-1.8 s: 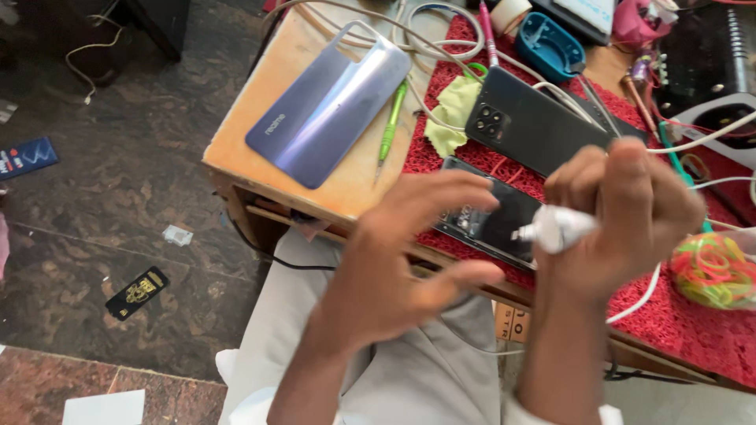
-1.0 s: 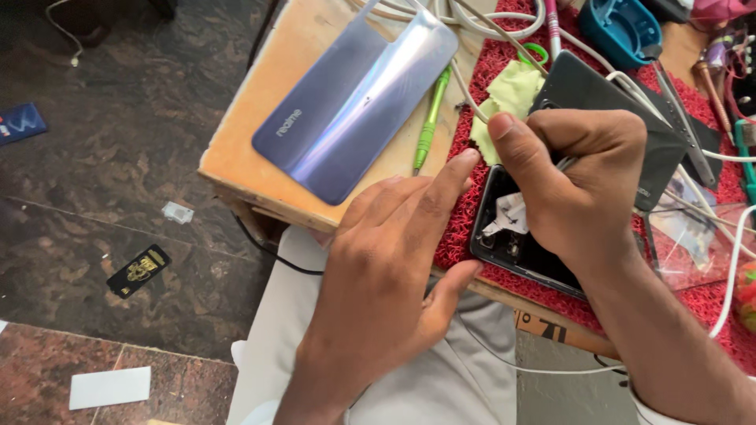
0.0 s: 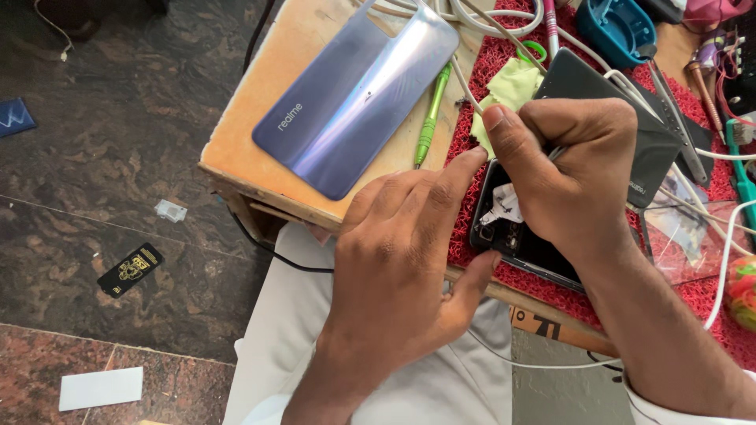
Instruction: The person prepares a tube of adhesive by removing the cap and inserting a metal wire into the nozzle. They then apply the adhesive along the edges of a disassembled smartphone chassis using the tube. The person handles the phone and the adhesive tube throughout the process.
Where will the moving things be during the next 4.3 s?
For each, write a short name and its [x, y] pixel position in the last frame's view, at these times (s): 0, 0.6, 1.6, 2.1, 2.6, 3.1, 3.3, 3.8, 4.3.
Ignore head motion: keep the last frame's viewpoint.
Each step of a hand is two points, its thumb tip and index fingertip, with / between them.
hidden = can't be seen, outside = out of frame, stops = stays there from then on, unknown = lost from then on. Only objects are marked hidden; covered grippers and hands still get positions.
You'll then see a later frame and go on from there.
white adhesive tube: [520, 196] [515, 192] [520, 178] [522, 172] [524, 167] [525, 170] [528, 166] [529, 157] [534, 151]
left hand: [492, 264]/[472, 152] [486, 263]/[464, 146] [485, 259]/[458, 139] stops
right hand: [494, 110]/[540, 178] [489, 104]/[535, 173] [496, 88]/[535, 161] [504, 80]/[538, 156] [517, 70]/[538, 146] [519, 73]/[544, 147] [524, 69]/[552, 147] [531, 57]/[551, 140] [544, 46]/[558, 126]

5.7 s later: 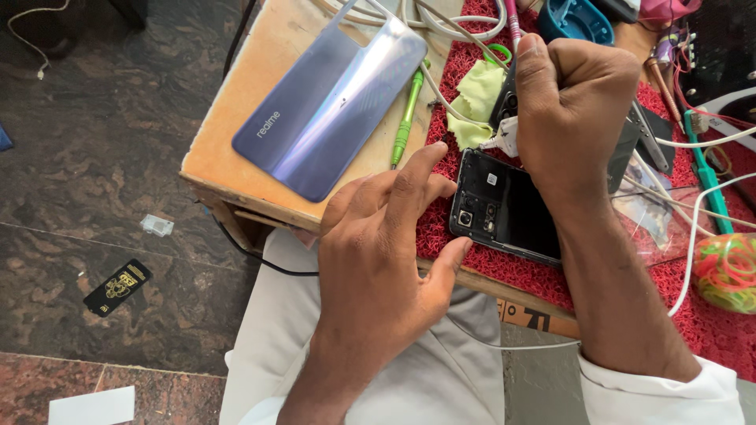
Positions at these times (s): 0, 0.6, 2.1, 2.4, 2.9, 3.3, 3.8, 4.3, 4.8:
white adhesive tube: [513, 135] [521, 137] [630, 314] [620, 327] [547, 241] [530, 222] [522, 220] stops
left hand: [464, 244]/[435, 140] [466, 244]/[442, 140] [667, 376]/[642, 308] [664, 405]/[648, 334] [473, 263]/[457, 162] [475, 261]/[487, 106] [467, 256]/[474, 106] [466, 253]/[471, 111] [465, 249]/[466, 110]
right hand: [526, 35]/[547, 118] [538, 39]/[555, 119] [751, 255]/[661, 301] [639, 371]/[620, 310] [553, 258]/[565, 232] [540, 235]/[545, 216] [536, 231]/[537, 209] stops

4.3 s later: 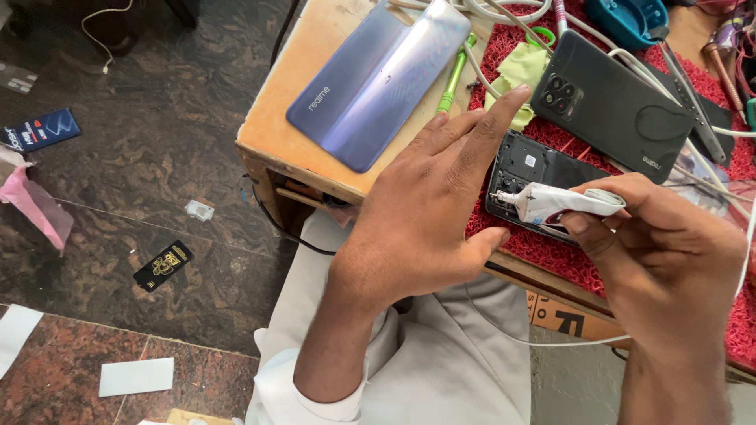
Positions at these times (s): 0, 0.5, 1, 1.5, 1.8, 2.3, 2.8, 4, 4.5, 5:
white adhesive tube: [562, 203] [560, 205] [560, 211] [557, 210] [555, 216] [557, 223] [568, 231] [582, 236] [586, 235] [593, 239]
right hand: [578, 214]/[578, 191] [575, 217]/[574, 194] [575, 225]/[576, 202] [570, 225]/[574, 200] [569, 231]/[574, 207] [574, 236]/[580, 214] [583, 242]/[588, 220] [597, 253]/[607, 220] [598, 246]/[605, 227] [603, 251]/[611, 231]

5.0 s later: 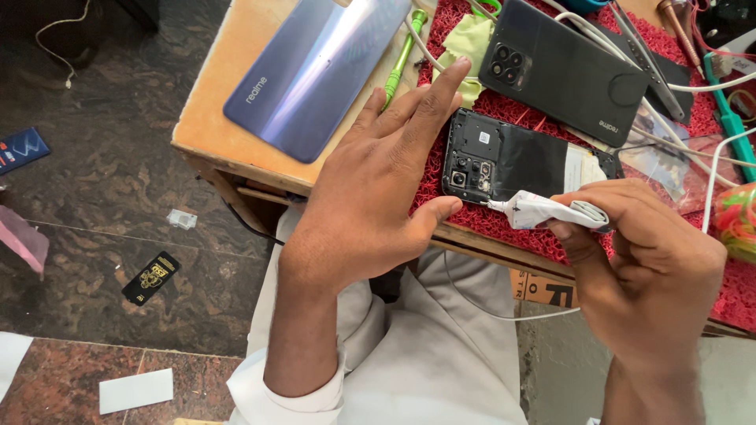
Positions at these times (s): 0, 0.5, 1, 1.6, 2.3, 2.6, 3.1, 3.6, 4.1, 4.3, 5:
white adhesive tube: [548, 210] [557, 215] [569, 219] [581, 224] [590, 232] [604, 236] [616, 239] [633, 244] [652, 247] [653, 248] [660, 250]
left hand: [459, 204]/[456, 57] [457, 205]/[460, 57] [453, 203]/[463, 56] [454, 201]/[466, 58] [454, 204]/[467, 62] [453, 205]/[469, 63] [452, 204]/[469, 64] [453, 204]/[475, 65] stops
right hand: [559, 222]/[564, 201] [569, 223]/[578, 203] [580, 227]/[592, 207] [592, 233]/[606, 210] [601, 241]/[618, 224] [616, 244]/[631, 223] [630, 249]/[644, 226] [645, 250]/[658, 231] [661, 254]/[675, 242] [665, 253]/[678, 242] [668, 256]/[685, 246]

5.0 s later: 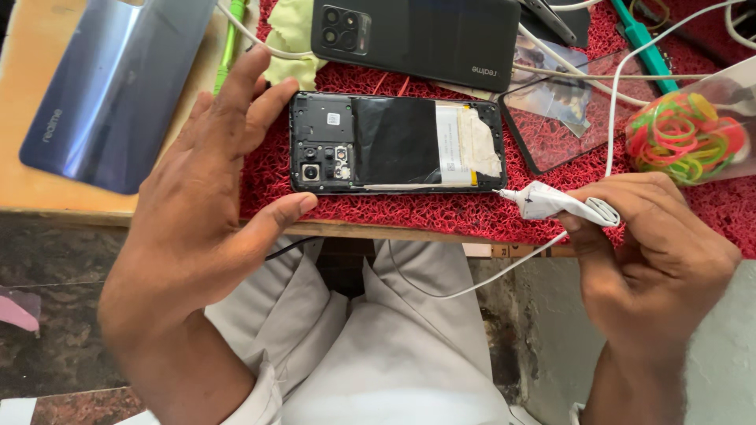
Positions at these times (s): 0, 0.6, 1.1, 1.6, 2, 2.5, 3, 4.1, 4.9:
white adhesive tube: [560, 203] [572, 196] [606, 172] [590, 222] [551, 227] [537, 219] [541, 220] [574, 109] [566, 110]
left hand: [316, 201]/[252, 42] [309, 198]/[254, 42] [312, 197]/[261, 43] [319, 207]/[257, 56] [318, 208]/[249, 59] [313, 206]/[245, 58] [311, 212]/[241, 63] [313, 204]/[243, 48] [315, 206]/[246, 47]
right hand: [571, 208]/[582, 194] [574, 202]/[587, 184] [608, 187]/[620, 160] [602, 227]/[607, 212] [547, 230]/[564, 233] [541, 228]/[554, 228] [542, 227]/[553, 223] [576, 121]/[588, 102] [569, 114]/[576, 102]

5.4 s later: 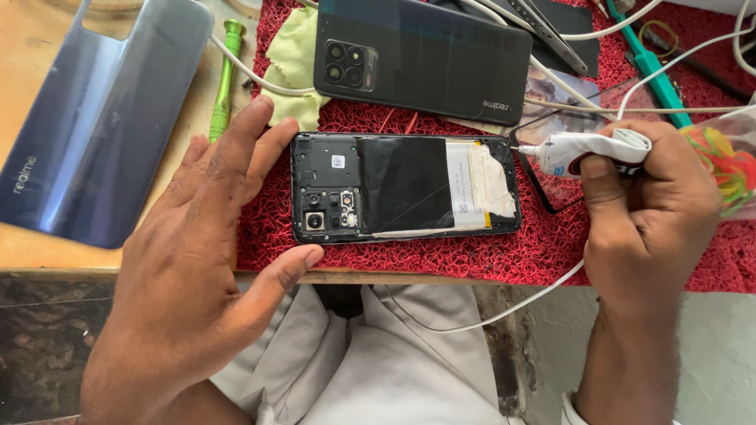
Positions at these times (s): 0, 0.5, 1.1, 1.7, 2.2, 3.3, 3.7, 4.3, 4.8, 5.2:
white adhesive tube: [585, 149] [588, 154] [593, 168] [593, 179] [596, 188] [596, 205] [596, 212] [631, 203] [473, 86] [502, 183]
left hand: [322, 250]/[249, 96] [320, 251]/[248, 98] [319, 250]/[248, 97] [316, 248]/[249, 97] [318, 246]/[251, 92] [313, 240]/[252, 88] [310, 242]/[249, 86] [314, 245]/[248, 88] [313, 261]/[243, 107] [290, 210]/[277, 148]
right hand: [588, 148]/[596, 141] [589, 155]/[599, 148] [596, 170]/[608, 159] [594, 182]/[606, 173] [594, 189]/[605, 189] [596, 205]/[604, 199] [599, 216]/[606, 203] [636, 214]/[636, 197] [500, 108]/[490, 87] [496, 183]/[492, 165]

